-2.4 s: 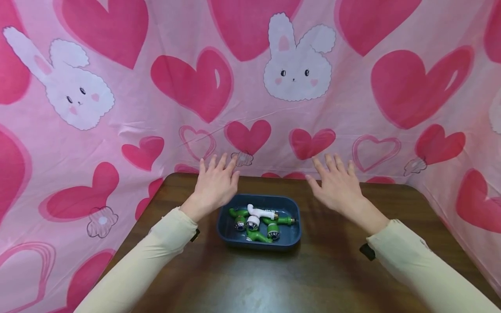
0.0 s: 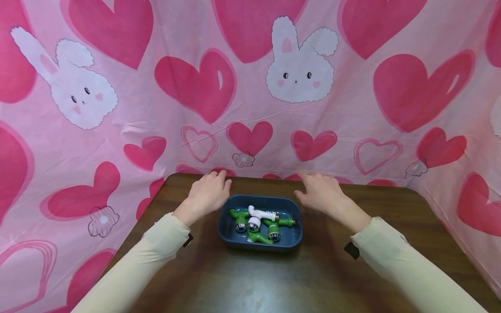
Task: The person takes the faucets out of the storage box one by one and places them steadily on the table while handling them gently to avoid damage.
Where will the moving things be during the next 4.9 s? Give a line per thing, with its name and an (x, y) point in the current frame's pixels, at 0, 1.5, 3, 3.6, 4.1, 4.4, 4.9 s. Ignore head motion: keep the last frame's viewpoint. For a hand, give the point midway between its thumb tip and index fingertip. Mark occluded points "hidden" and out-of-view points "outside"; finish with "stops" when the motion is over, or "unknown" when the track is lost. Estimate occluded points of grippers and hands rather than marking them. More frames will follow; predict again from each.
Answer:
left hand: (227, 181) (218, 202) (220, 217) (222, 218) stops
right hand: (297, 186) (292, 192) (278, 198) (276, 200) (275, 203) (273, 206) (270, 208)

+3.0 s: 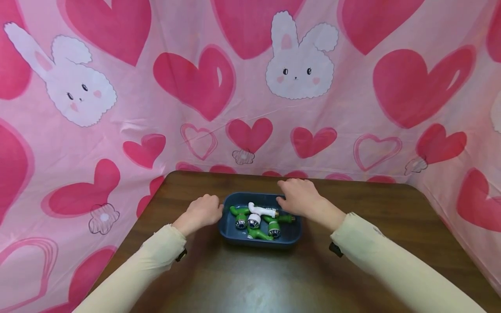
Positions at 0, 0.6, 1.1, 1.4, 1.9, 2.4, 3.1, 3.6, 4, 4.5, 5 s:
right hand: (278, 196) (275, 197) (274, 200) (273, 203) (270, 206) (267, 207) (263, 207) (265, 208) (264, 209) (262, 209) (260, 210)

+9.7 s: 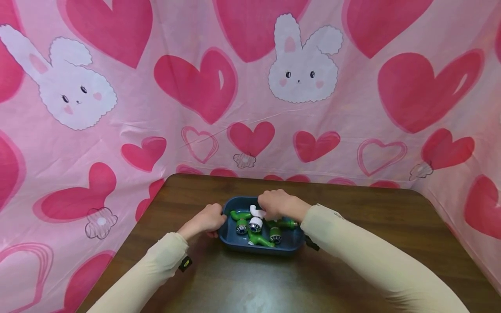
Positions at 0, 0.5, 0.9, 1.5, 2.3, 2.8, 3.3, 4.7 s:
white faucet: (261, 215) (262, 214) (264, 213) (265, 213) (270, 208) (274, 205) (278, 203) (295, 203)
right hand: (267, 218) (268, 218) (269, 217) (270, 217) (277, 211) (281, 209) (284, 209) (303, 210)

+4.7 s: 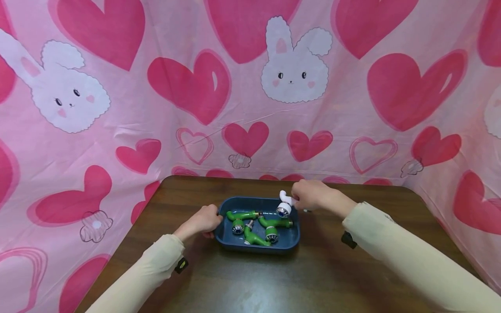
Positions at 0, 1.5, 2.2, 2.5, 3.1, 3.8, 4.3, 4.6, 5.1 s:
white faucet: (290, 201) (301, 202) (304, 202) (305, 203) (310, 204) (313, 208) stops
right hand: (297, 208) (308, 209) (312, 209) (314, 210) (318, 212) (322, 215) stops

